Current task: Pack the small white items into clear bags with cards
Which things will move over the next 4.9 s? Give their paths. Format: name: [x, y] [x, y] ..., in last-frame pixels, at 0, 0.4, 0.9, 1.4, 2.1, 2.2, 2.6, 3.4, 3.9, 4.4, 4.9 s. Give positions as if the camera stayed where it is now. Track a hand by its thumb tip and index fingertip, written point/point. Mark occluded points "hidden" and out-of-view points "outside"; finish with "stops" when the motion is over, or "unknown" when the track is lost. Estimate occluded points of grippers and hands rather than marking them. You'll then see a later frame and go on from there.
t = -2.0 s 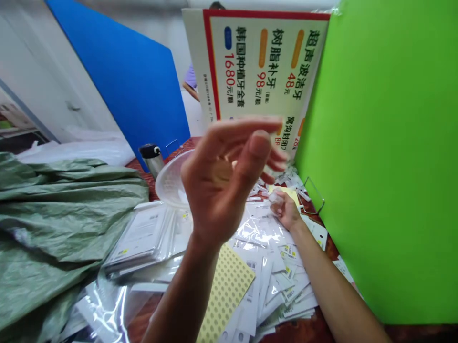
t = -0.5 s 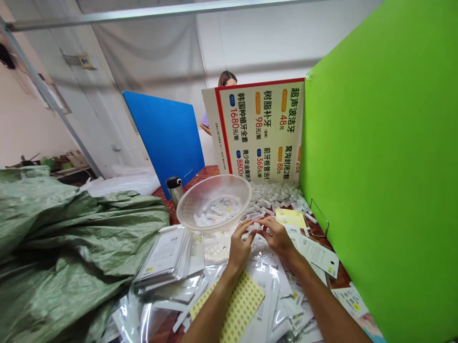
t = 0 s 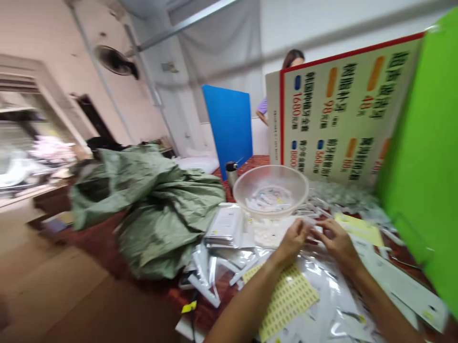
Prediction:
bunch of small white tubes: [313, 226] [307, 224] [304, 221] [307, 221] [314, 225] [320, 231] [333, 225] [357, 225] [363, 224] [370, 222] [362, 228]
clear bag with printed card: hidden hidden hidden hidden hidden hidden [321, 254] [326, 247] [326, 232] [319, 235] [319, 240]
left hand: [313, 225]/[315, 227] [315, 229]/[309, 229] [310, 221]/[307, 223] [314, 224]/[312, 223] [322, 233]/[322, 230] [325, 242]/[326, 240] [320, 235]/[322, 228] [311, 227]/[314, 228] [322, 231]/[317, 220] [316, 233]/[314, 236] [321, 240]/[318, 242]
right hand: [311, 229]/[313, 226] [319, 230]/[311, 225] [319, 224]/[319, 223] [315, 227]/[313, 220] [313, 230]/[315, 216] [309, 237]/[306, 215] [325, 219]/[320, 216] [342, 228]/[348, 224] unknown

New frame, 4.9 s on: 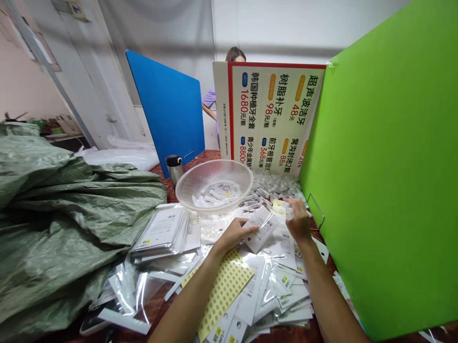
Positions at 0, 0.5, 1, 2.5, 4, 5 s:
bunch of small white tubes: [289, 212] [277, 216] [276, 208] [276, 207] [277, 208] [268, 210]
clear bag with printed card: [259, 228] [258, 232] [259, 221] [260, 220] [260, 220] [258, 217]
left hand: [260, 228]/[259, 230] [258, 230]/[258, 231] [247, 217]/[252, 213] [252, 222]/[261, 218] [251, 221]/[260, 217] [247, 222]/[260, 211]
right hand: [288, 207]/[282, 201] [284, 217]/[269, 206] [278, 210]/[272, 205] [275, 214]/[268, 197] [275, 211]/[277, 196] [273, 204]/[265, 197]

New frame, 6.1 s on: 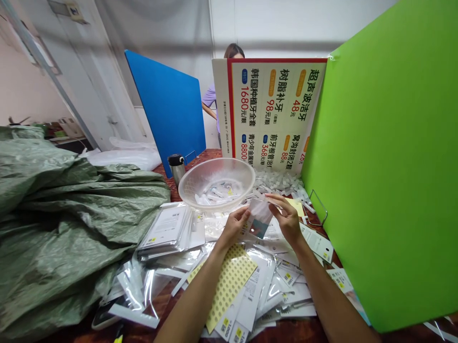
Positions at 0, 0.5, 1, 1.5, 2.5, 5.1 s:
clear bag with printed card: [258, 218] [259, 221] [259, 222] [259, 224] [257, 216] outside
left hand: [252, 211]/[256, 207] [253, 213]/[257, 213] [254, 213]/[256, 215] [254, 213]/[259, 216] [251, 209]/[255, 210] outside
right hand: [270, 206]/[265, 201] [269, 205]/[265, 201] [270, 208]/[264, 202] [269, 209]/[265, 195] [264, 209]/[267, 217] outside

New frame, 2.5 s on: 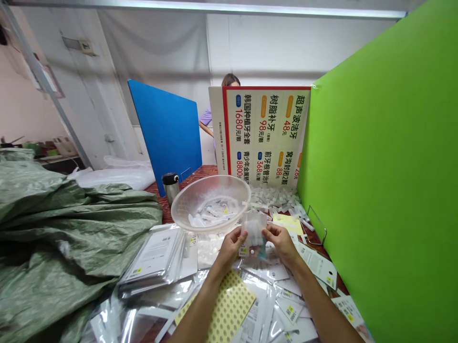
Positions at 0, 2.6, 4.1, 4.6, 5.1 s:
clear bag with printed card: [254, 237] outside hidden hidden hidden
left hand: [248, 230]/[252, 230] outside unknown
right hand: [261, 230]/[266, 238] outside unknown

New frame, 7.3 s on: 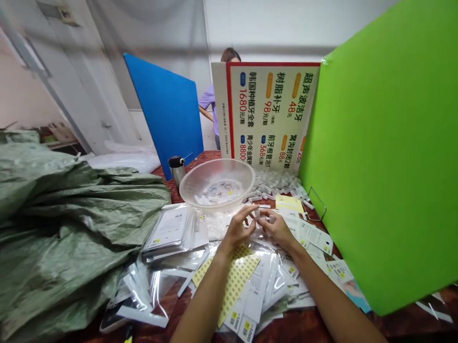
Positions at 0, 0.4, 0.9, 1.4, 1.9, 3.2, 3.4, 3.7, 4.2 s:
bunch of small white tubes: [258, 214] [259, 215] [273, 223] [281, 211] [281, 221] [286, 216] [291, 213] [286, 219] [283, 218]
clear bag with printed card: hidden hidden hidden [270, 231] [269, 233] [262, 240] [267, 246] stops
left hand: [255, 221]/[260, 205] [257, 216]/[258, 210] [258, 221]/[273, 213] [253, 219]/[264, 211] [256, 221]/[263, 221] [266, 229]/[262, 232] [271, 236]/[266, 238] [271, 242]/[265, 243] [270, 237]/[265, 239]
right hand: [256, 218]/[256, 214] [262, 210]/[259, 210] [270, 209]/[270, 208] [277, 212]/[277, 208] [272, 221]/[275, 219] [284, 203]/[286, 201] [290, 200]/[292, 200] [284, 205]/[282, 205] [280, 206]/[281, 206]

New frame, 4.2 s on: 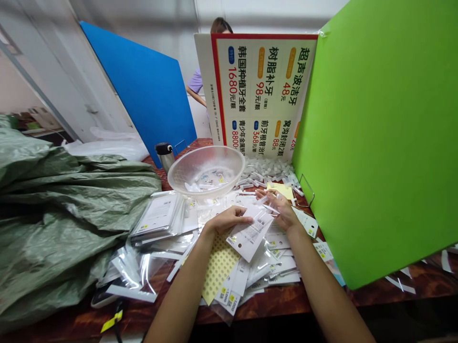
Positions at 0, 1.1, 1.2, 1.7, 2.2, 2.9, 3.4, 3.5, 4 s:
left hand: [255, 222]/[251, 224] [256, 217]/[257, 209] [256, 215]/[255, 207] [256, 212]/[258, 205] [255, 209]/[256, 204] [255, 208]/[256, 202] stops
right hand: [267, 193]/[269, 192] [257, 203]/[255, 204] [268, 192]/[266, 193] [262, 191]/[258, 192] [272, 188]/[266, 195] [264, 192]/[262, 193] [261, 195]/[262, 203] [262, 194]/[260, 201] [252, 201]/[250, 198]

